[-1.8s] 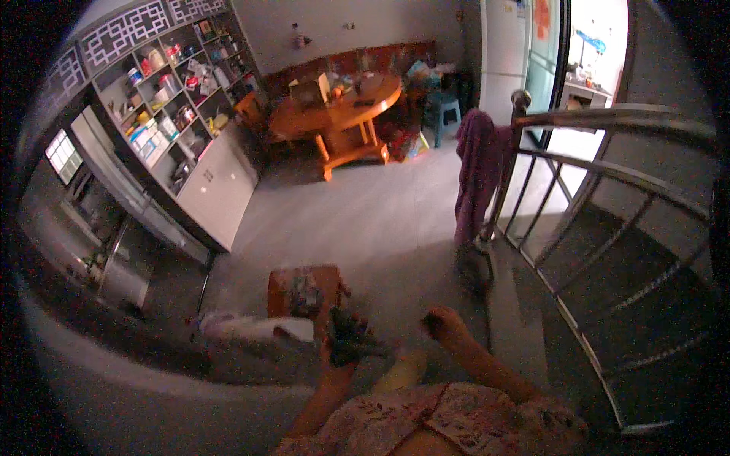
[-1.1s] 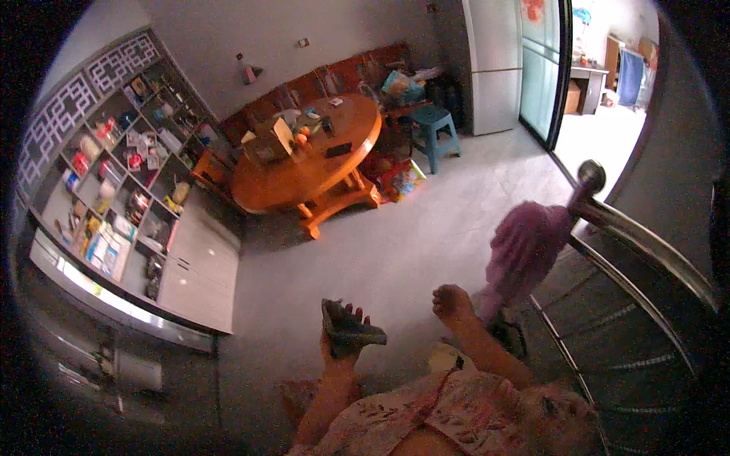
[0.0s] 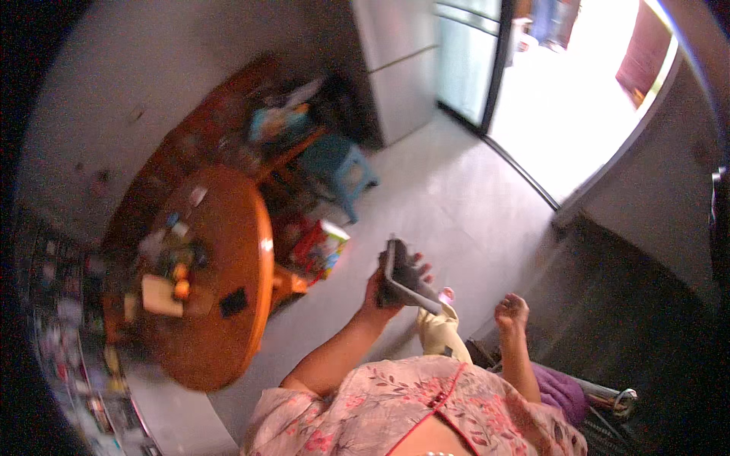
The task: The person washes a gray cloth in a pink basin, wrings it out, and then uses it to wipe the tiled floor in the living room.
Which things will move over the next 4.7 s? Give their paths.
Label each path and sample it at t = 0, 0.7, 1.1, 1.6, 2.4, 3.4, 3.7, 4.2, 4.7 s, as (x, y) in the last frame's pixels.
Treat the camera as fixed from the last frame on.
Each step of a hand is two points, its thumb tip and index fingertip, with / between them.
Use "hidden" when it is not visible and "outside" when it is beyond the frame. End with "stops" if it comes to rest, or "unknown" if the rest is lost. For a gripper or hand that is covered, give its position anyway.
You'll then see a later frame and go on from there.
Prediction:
gray cloth: (404, 280) (410, 214) (411, 210) (432, 163) (602, 110) (694, 174) (708, 210) (715, 230) (701, 266)
left hand: (381, 257)/(403, 247) (399, 195)/(416, 188) (404, 190)/(424, 190) (421, 152)/(442, 149) (600, 99)/(610, 106) (696, 167)/(699, 174) (710, 205)/(712, 212) unknown
right hand: (514, 292)/(512, 294) (525, 258)/(522, 259) (482, 318)/(479, 317) (512, 231)/(509, 232) (609, 234)/(609, 230) (681, 256)/(682, 254) (678, 276)/(679, 274) (707, 276)/(708, 274) (702, 274)/(701, 275)

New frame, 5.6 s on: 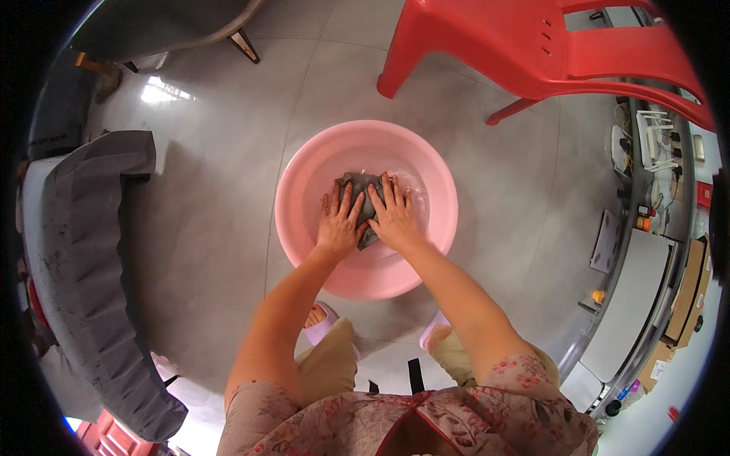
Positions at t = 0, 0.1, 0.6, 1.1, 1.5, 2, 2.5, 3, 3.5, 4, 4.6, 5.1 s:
gray cloth: (362, 202) (364, 197) (371, 185) (367, 191) (362, 206) (361, 200) (372, 206) (367, 210) (351, 202) (369, 197) (336, 193) (333, 209)
left hand: (366, 225)/(363, 193) (367, 220)/(365, 190) (361, 226)/(365, 213) (366, 208)/(364, 206) (350, 211)/(353, 211) (336, 194)/(339, 197) (335, 184)/(340, 186) (340, 189)/(335, 172) (370, 237)/(378, 202) (359, 201)/(347, 189) (341, 188)/(350, 188) (328, 194)/(342, 196)
right hand: (371, 221)/(372, 186) (374, 216)/(374, 182) (395, 201)/(400, 196) (383, 188)/(385, 182) (359, 210)/(360, 198) (391, 204)/(394, 199) (389, 190)/(388, 189) (401, 194)/(406, 191) (388, 204)/(395, 195) (388, 193)/(392, 188) (326, 205)/(334, 206) (320, 217)/(327, 226)

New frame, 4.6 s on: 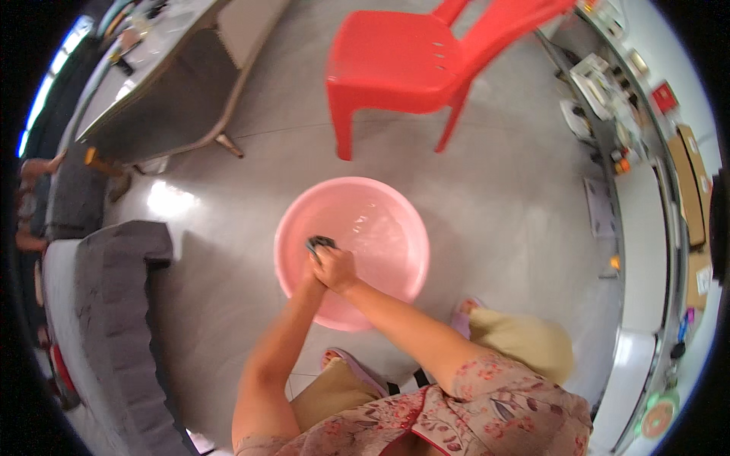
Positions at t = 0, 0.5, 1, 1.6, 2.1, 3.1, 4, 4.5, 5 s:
gray cloth: (321, 246) (323, 262) (342, 250) (350, 244) (346, 272) (344, 257) (329, 272) (349, 248) (334, 254)
left hand: (325, 243)/(335, 243) (318, 252)/(331, 252) (331, 255)/(311, 236) (337, 250)/(322, 243) (331, 249)/(349, 253) (340, 280)/(336, 258) (321, 252)/(333, 253) (339, 267)/(326, 247) (319, 250)/(321, 251)
right hand: (312, 255)/(319, 255) (310, 266)/(319, 274) (360, 238)/(367, 237) (372, 239)/(378, 237) (337, 236)/(344, 243) (366, 250)/(372, 243) (332, 262)/(335, 266) (374, 231)/(383, 220) (348, 246)/(351, 245)

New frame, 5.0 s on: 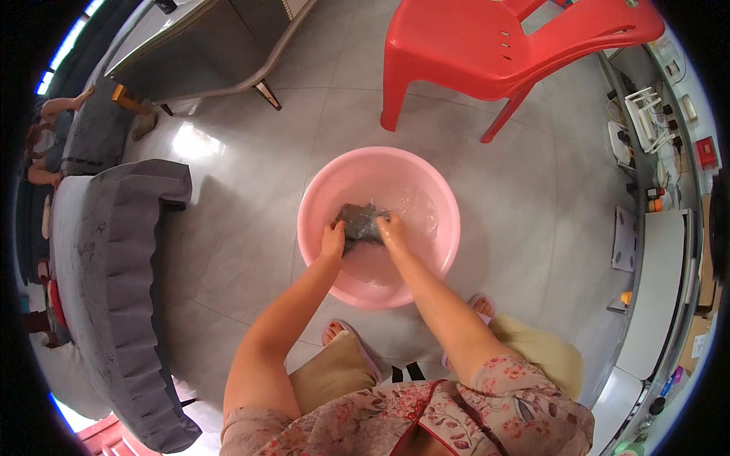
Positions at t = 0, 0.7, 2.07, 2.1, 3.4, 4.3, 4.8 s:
gray cloth: (360, 223) (368, 225) (367, 228) (368, 231) (381, 213) (357, 225) (369, 231)
left hand: (346, 217)/(347, 218) (338, 226)/(330, 210) (345, 215)/(350, 218) (352, 217)/(355, 220) (362, 269)/(365, 232) (336, 201)/(334, 182) (370, 264)/(371, 255)
right hand: (377, 218)/(380, 218) (406, 214)/(417, 206) (390, 219)/(385, 225) (386, 223)/(382, 228) (373, 256)/(373, 220) (364, 212)/(357, 208) (392, 224)/(396, 211)

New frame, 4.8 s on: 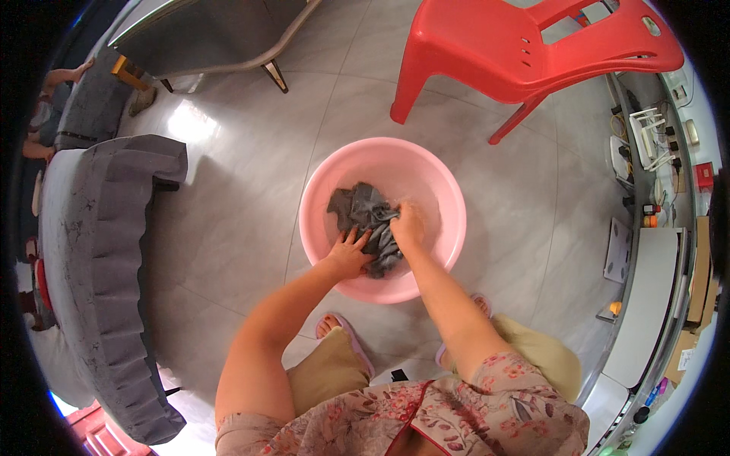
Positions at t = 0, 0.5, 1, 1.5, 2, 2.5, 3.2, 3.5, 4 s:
gray cloth: (368, 223) (338, 229) (350, 214) (370, 209) (342, 224) (345, 214) (367, 218) (349, 220) (355, 219)
left hand: (368, 257)/(369, 248) (337, 215)/(353, 219) (353, 214)/(365, 216) (357, 242)/(363, 223) (342, 209)/(358, 214) (351, 217)/(360, 216) (358, 237)/(362, 215) (344, 206)/(356, 215) (363, 218)/(373, 216)
right hand: (392, 217)/(397, 205) (317, 241)/(327, 245) (349, 218)/(351, 222) (392, 216)/(399, 209) (320, 239)/(329, 238) (347, 220)/(351, 223) (396, 215)/(401, 212) (336, 229)/(340, 229) (352, 215)/(356, 217)

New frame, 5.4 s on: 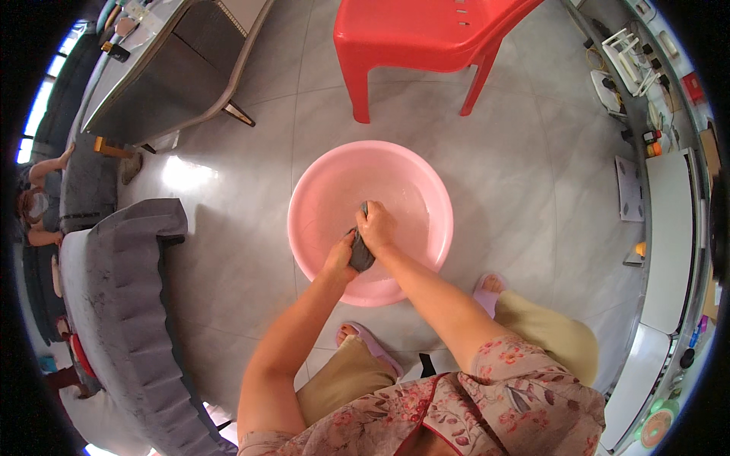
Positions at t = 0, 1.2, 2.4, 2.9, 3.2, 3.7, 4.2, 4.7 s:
gray cloth: (362, 247) (330, 230) (353, 215) (332, 220) (323, 233) (352, 222) (347, 219) (352, 237)
left hand: (353, 231)/(365, 228) (325, 223)/(339, 222) (362, 244)/(351, 223) (329, 226)/(340, 221) (313, 240)/(320, 231) (367, 245)/(359, 216) (338, 222)/(321, 210) (343, 224)/(354, 221)
right hand: (350, 216)/(358, 217) (310, 255)/(319, 251) (377, 219)/(385, 211) (314, 239)/(324, 240) (301, 243)/(310, 246) (375, 222)/(382, 207) (363, 213)/(366, 212) (353, 211)/(358, 214)

